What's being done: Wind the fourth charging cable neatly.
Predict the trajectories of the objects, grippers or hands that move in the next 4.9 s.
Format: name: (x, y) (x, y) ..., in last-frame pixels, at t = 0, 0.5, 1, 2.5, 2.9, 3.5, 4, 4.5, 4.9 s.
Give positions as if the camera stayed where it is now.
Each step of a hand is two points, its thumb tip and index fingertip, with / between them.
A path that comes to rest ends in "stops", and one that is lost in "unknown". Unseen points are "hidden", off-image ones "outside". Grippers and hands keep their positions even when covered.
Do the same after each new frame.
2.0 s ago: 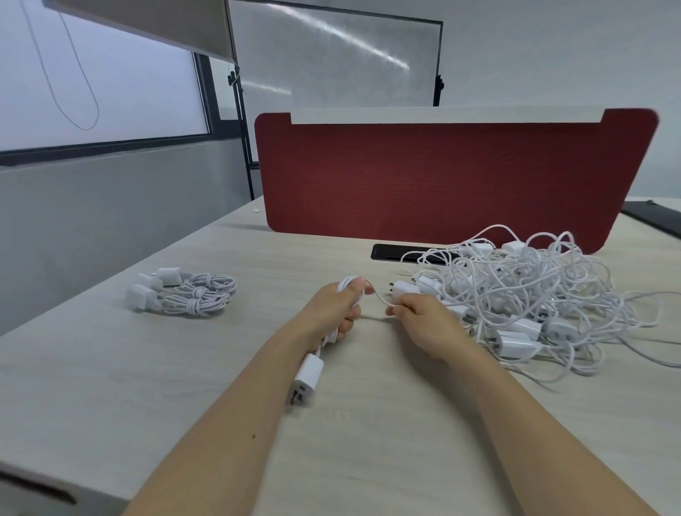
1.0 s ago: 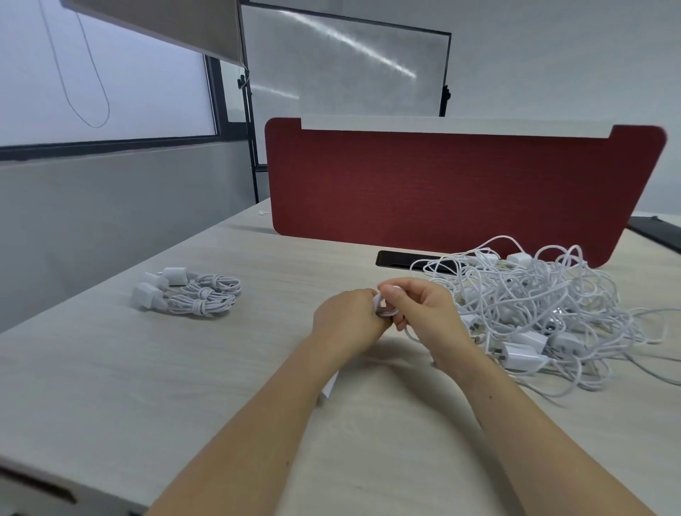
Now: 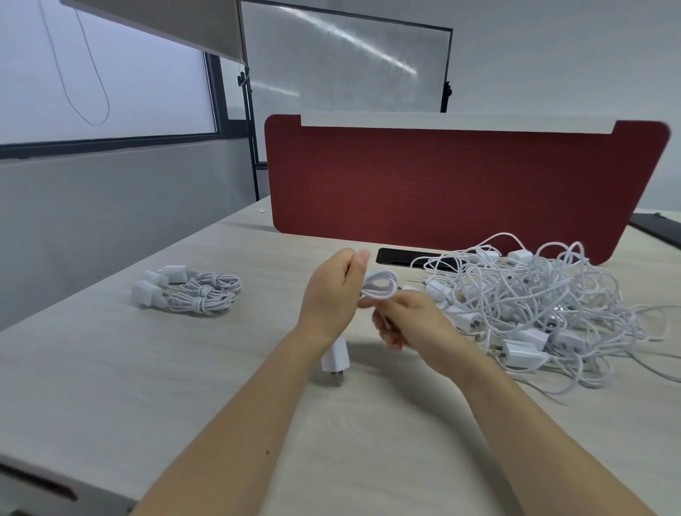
white charging cable with plug: (368, 289) (379, 304) (358, 289) (361, 295) (378, 308) (358, 293) (374, 302) (372, 301) (378, 298)
left hand: (362, 249)/(351, 282) (379, 271)/(360, 301) (348, 244)/(342, 280) (345, 252)/(353, 253) (374, 263)/(381, 267) (339, 247)/(358, 257) (381, 280)/(384, 287) (373, 288)/(372, 281) (377, 292)/(379, 278)
right hand: (373, 297)/(361, 311) (379, 274)/(385, 298) (364, 299)/(352, 314) (356, 319)/(345, 335) (385, 267)/(383, 292) (356, 303)/(348, 320) (384, 287)/(386, 315) (397, 287)/(389, 284) (396, 286)/(398, 283)

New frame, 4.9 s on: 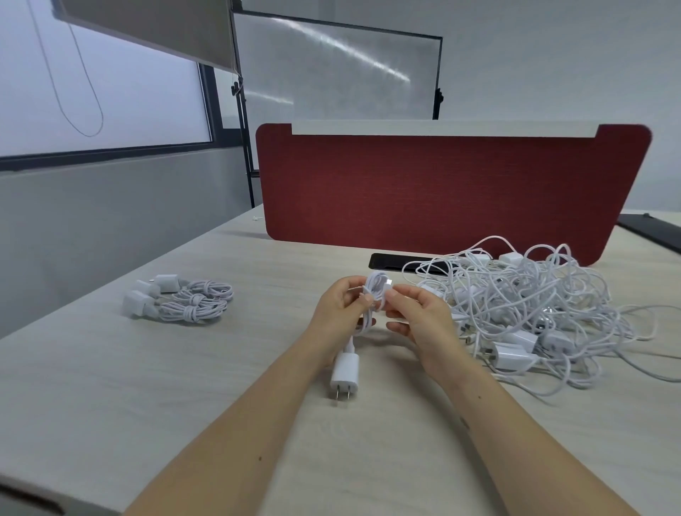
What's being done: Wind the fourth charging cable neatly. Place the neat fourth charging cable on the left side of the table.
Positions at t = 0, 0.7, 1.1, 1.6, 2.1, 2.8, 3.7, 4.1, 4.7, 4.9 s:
white charging cable with plug: (367, 303) (376, 314) (375, 307) (376, 315) (294, 344) (195, 323) (174, 326) stops
white charging cable with plug: hidden hidden hidden hidden (409, 307) (409, 307) (409, 307) (483, 324) (385, 303) (398, 301)
left hand: (367, 297)/(370, 283) (394, 324)/(391, 295) (392, 303)/(397, 292) (383, 321)/(379, 317) (293, 356)/(286, 335) (176, 308)/(190, 291) (393, 323)/(403, 294) (489, 330)/(486, 311) (385, 302)/(402, 301) (398, 300)/(415, 300)
right hand: (386, 291)/(389, 288) (389, 306)/(386, 303) (391, 286)/(386, 296) (395, 291)/(389, 288) (315, 331)/(310, 326) (203, 332)/(195, 323) (428, 335)/(418, 297) (513, 338)/(495, 306) (487, 304)/(481, 315) (470, 290)/(465, 305)

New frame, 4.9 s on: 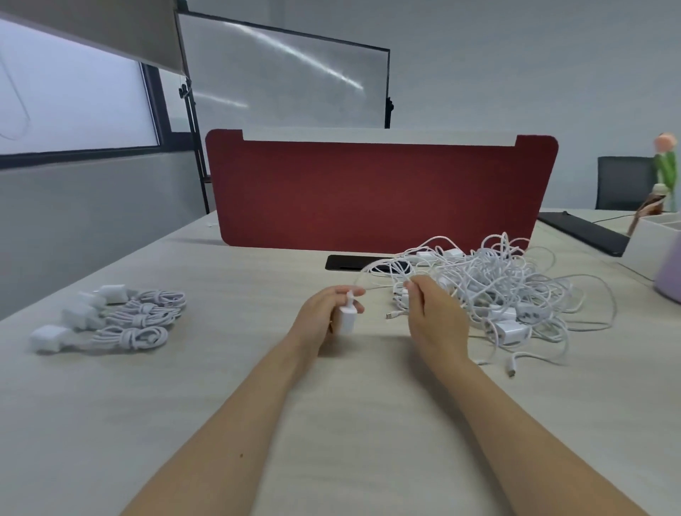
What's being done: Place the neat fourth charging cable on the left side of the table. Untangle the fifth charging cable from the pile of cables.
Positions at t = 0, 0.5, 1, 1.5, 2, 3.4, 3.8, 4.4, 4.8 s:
white charging cable with plug: (352, 298) (367, 342) (340, 335) (322, 316) (371, 317) (422, 265) (419, 244) (418, 233) (443, 247)
left hand: (349, 296)/(365, 296) (368, 282)/(380, 303) (336, 291)/(337, 295) (292, 279)/(310, 274) (399, 299)/(390, 309) (451, 245)/(425, 260) (439, 233)/(446, 252) (444, 233)/(431, 239) (468, 260)/(456, 260)
right hand: (414, 284)/(410, 297) (394, 297)/(387, 301) (390, 304)/(383, 299) (382, 323)/(380, 334) (425, 309)/(419, 301) (450, 267)/(437, 264) (457, 275)/(449, 271) (478, 265)/(467, 272) (463, 271)/(453, 279)

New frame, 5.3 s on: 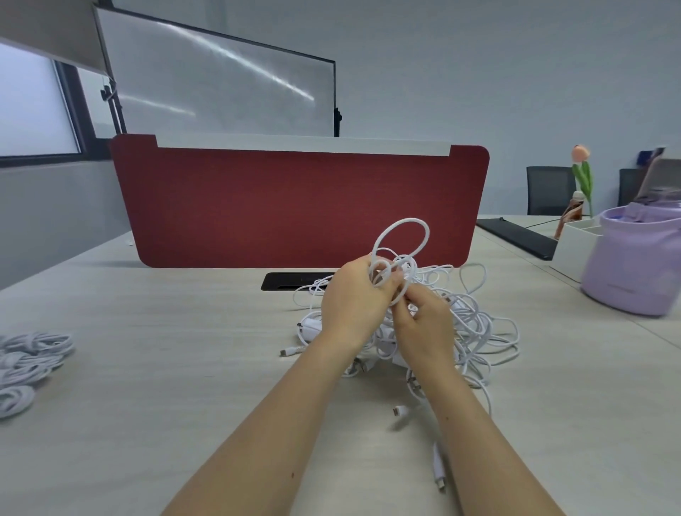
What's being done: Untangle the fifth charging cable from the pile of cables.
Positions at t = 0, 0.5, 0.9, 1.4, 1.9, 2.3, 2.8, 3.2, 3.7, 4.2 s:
white charging cable with plug: (392, 266) (328, 220) (377, 283) (387, 280) (331, 256) (278, 372) (271, 375) (244, 377) (261, 373) (219, 361)
left hand: (403, 266)/(395, 277) (315, 181)/(324, 205) (403, 280)/(390, 293) (398, 290)/(387, 308) (338, 252)/(331, 262) (303, 319)/(303, 330) (248, 303)/(257, 347) (237, 308)/(224, 353) (253, 312)/(258, 338) (193, 301)/(220, 303)
right hand: (395, 285)/(384, 297) (407, 284)/(396, 291) (400, 292)/(388, 294) (399, 293)/(387, 288) (400, 291)/(390, 307) (392, 292)/(385, 302) (335, 303)/(320, 294) (262, 333)/(241, 333) (301, 345)/(295, 349) (256, 369)/(258, 382)

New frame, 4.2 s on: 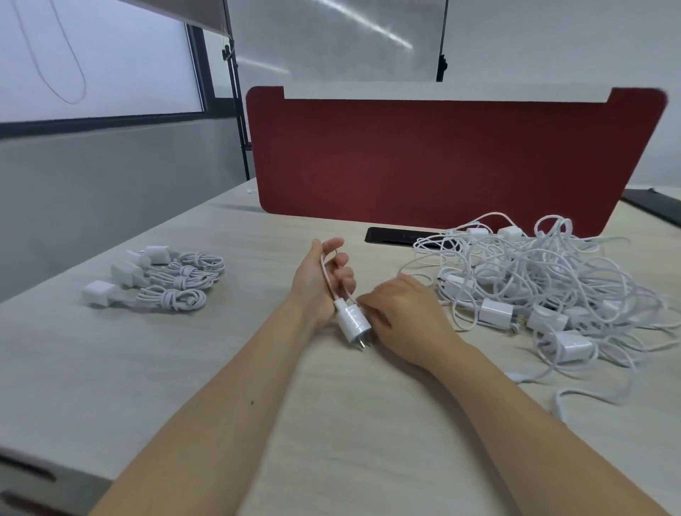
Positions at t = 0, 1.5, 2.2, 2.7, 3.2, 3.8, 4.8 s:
white charging cable with plug: (339, 296) (365, 285) (329, 288) (326, 307) (357, 305) (352, 285) (360, 302)
left hand: (319, 241)/(343, 245) (378, 254)/(380, 282) (303, 242)/(326, 247) (326, 241)/(334, 271) (392, 249)/(382, 301) (344, 234)/(376, 252) (376, 243)/(379, 301)
right hand: (371, 308)/(370, 320) (396, 280)/(386, 267) (366, 305)/(367, 303) (365, 280)/(379, 282) (395, 264)/(394, 268) (388, 279)/(383, 284) (385, 263)/(381, 272)

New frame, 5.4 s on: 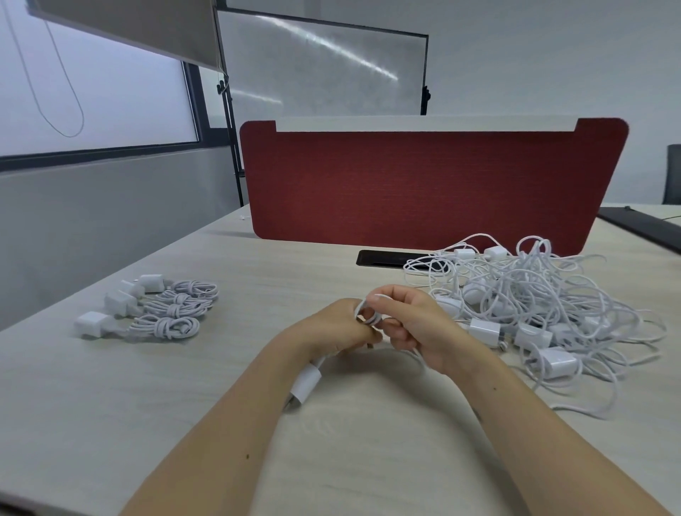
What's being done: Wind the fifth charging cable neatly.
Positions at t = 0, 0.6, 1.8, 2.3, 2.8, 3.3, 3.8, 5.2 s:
white charging cable with plug: (364, 319) (364, 299) (374, 304) (352, 296) (371, 313) (359, 298) (366, 311) (367, 307)
left hand: (377, 334)/(380, 330) (360, 262)/(351, 291) (378, 264)/(362, 304) (346, 255)/(331, 288) (375, 277)/(353, 306) (350, 256)/(352, 262) (365, 280)/(367, 267) (368, 285)/(368, 298)
right hand: (367, 300)/(369, 304) (383, 284)/(381, 285) (379, 274)/(383, 291) (345, 319)/(337, 337) (373, 292)/(379, 310) (360, 308)/(348, 323) (367, 282)/(370, 309) (372, 295)/(375, 311)

